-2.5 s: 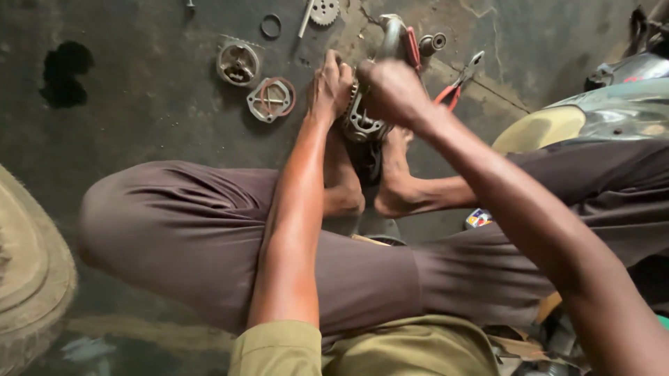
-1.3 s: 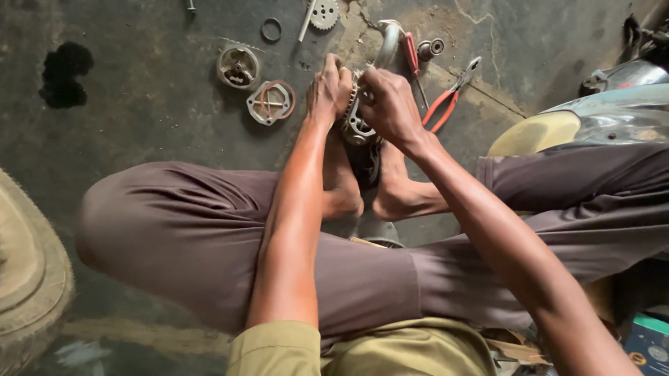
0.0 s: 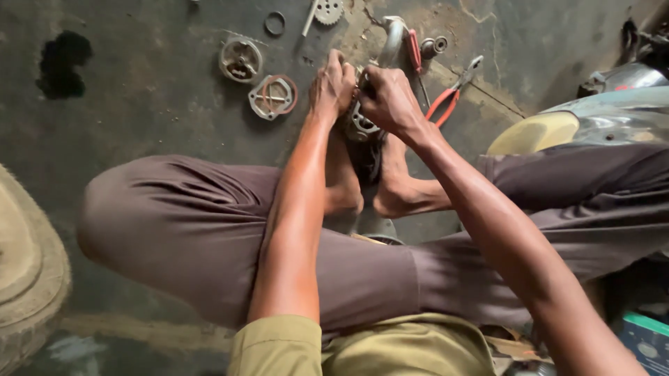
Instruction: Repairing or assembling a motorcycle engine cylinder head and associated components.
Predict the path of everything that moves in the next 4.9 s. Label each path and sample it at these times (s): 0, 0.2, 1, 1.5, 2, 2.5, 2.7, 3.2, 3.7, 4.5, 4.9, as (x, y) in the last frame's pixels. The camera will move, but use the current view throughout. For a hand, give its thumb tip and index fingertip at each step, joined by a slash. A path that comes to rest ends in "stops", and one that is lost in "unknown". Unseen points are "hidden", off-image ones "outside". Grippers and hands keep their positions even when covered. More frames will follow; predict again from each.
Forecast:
metal cylinder head with intake pipe: (361, 113) (361, 112) (370, 90) (363, 104) (365, 103) (372, 95) (369, 104) (376, 96) (375, 93) (376, 102) (415, 106)
small green-handled screwdriver: hidden hidden (360, 96) (376, 97) (377, 89) (372, 103) (382, 86) (371, 104) (364, 107) (426, 89) (539, 98)
left hand: (347, 63)/(341, 58) (345, 64)/(341, 58) (344, 61)/(341, 57) (343, 65)/(338, 58) (343, 61)/(339, 57) (343, 61)/(339, 56) (343, 62)/(339, 57) (342, 63)/(338, 57) (339, 62)/(336, 56) (336, 60)/(333, 51) (348, 20)/(336, 24)
right hand: (362, 90)/(374, 88) (365, 81)/(371, 76) (355, 107)/(360, 100) (364, 109)/(369, 103) (366, 92)/(370, 85) (359, 112)/(367, 115) (370, 87)/(370, 89) (356, 111)/(359, 114) (354, 109)/(358, 105) (409, 90)/(404, 92) (539, 91)/(522, 89)

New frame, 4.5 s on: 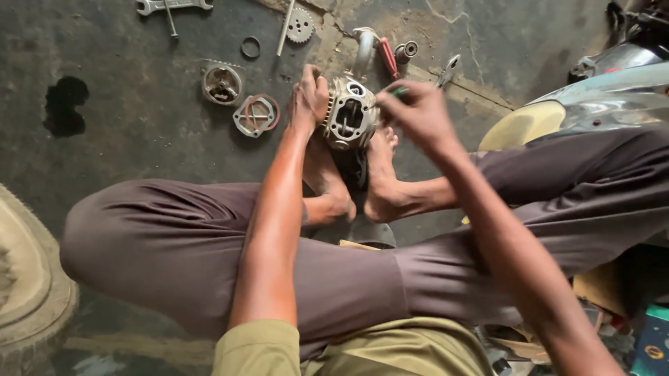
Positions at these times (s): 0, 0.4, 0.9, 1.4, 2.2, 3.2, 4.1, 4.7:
metal cylinder head with intake pipe: (349, 112) (378, 112) (370, 88) (514, 91) (448, 120) (422, 129) (396, 109) (403, 113)
small green-handled screwdriver: (396, 94) (499, 90) (553, 56) (552, 64) (515, 68) (436, 92) (383, 121) hidden
black cloth rag: (353, 169) (353, 169) (353, 169) (353, 169) (353, 169) (353, 169) (353, 169) (360, 116)
left hand: (318, 76)/(315, 68) (321, 39)/(311, 43) outside (308, 42)/(327, 59) (284, 59)/(314, 79) (314, 57)/(299, 53) (256, 35)/(266, 48) (264, 28)/(272, 45)
right hand: (379, 96)/(377, 99) (497, 84)/(482, 84) (567, 46)/(546, 37) (571, 55)/(553, 48) (524, 59)/(507, 54) (423, 93)/(414, 91) (375, 125)/(380, 119) (376, 127)/(371, 116)

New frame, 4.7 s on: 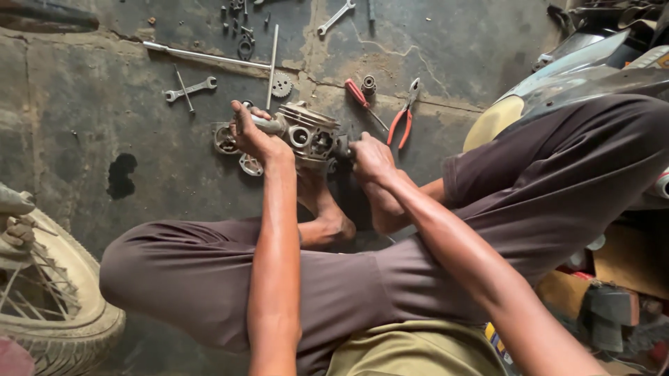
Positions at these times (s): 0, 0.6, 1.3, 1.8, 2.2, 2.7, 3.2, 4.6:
small green-handled screwdriver: hidden hidden (321, 156) (328, 154) (350, 144) hidden hidden hidden
black cloth rag: (343, 155) (326, 142) (333, 136) (330, 138) (342, 186) (347, 159) (342, 162) (320, 153)
right hand: (358, 161)/(352, 152) (313, 174)/(308, 151) (334, 158)/(320, 149) (315, 163)/(319, 147) (336, 150)/(346, 143) (363, 157)/(381, 154) (335, 168)/(334, 160) (327, 160)/(326, 152)

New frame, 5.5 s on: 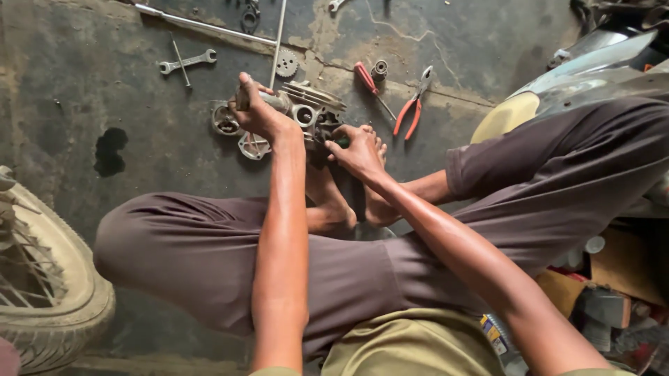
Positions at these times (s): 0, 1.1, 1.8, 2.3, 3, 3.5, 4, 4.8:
right hand: (328, 146)/(336, 136) (329, 147)/(325, 136) (317, 142)/(316, 135) (333, 147)/(337, 141) (333, 146)/(329, 136) (338, 146)/(330, 135) (333, 150)/(330, 140) (334, 159)/(328, 145)

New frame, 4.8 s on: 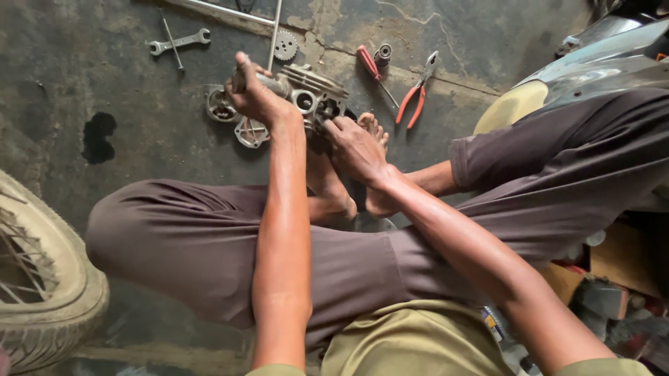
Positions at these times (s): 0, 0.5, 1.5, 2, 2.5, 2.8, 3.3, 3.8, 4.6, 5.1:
black cloth rag: (321, 140) (320, 138) (326, 142) (324, 141) (322, 140) (322, 140) (343, 147) (344, 143) (349, 140) (339, 143)
right hand: (335, 147)/(329, 132) (331, 146)/(325, 130) (340, 138)/(332, 130) (337, 141)/(326, 124) (332, 142)/(320, 124) (331, 143)/(322, 128) (356, 143)/(352, 135) (341, 131)/(338, 121) (358, 137)/(356, 126) (339, 139)/(337, 130)

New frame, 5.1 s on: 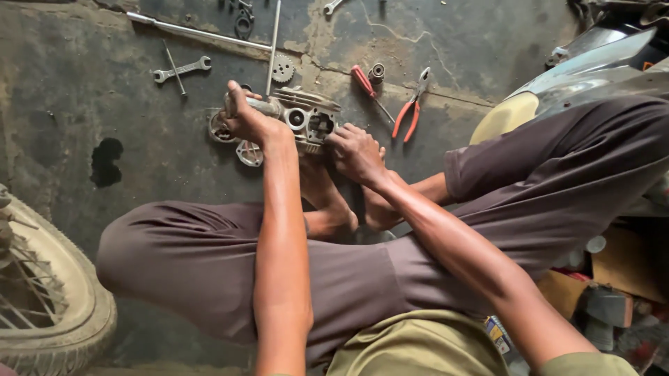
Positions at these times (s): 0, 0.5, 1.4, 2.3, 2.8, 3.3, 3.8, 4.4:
black cloth rag: (333, 157) (318, 145) (317, 145) (311, 139) (312, 140) (322, 134) (334, 133) (321, 116)
right hand: (333, 153)/(331, 144) (315, 148)/(316, 138) (326, 148)/(314, 140) (313, 136)/(312, 127) (309, 136)/(311, 125) (316, 134)/(314, 126) (342, 112)/(344, 104) (313, 132)/(312, 123)

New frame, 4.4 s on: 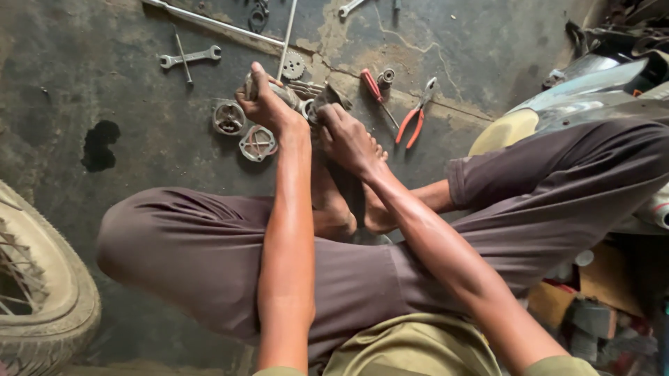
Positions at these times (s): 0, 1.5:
right hand: (320, 125)/(321, 116) (453, 91)/(455, 79)

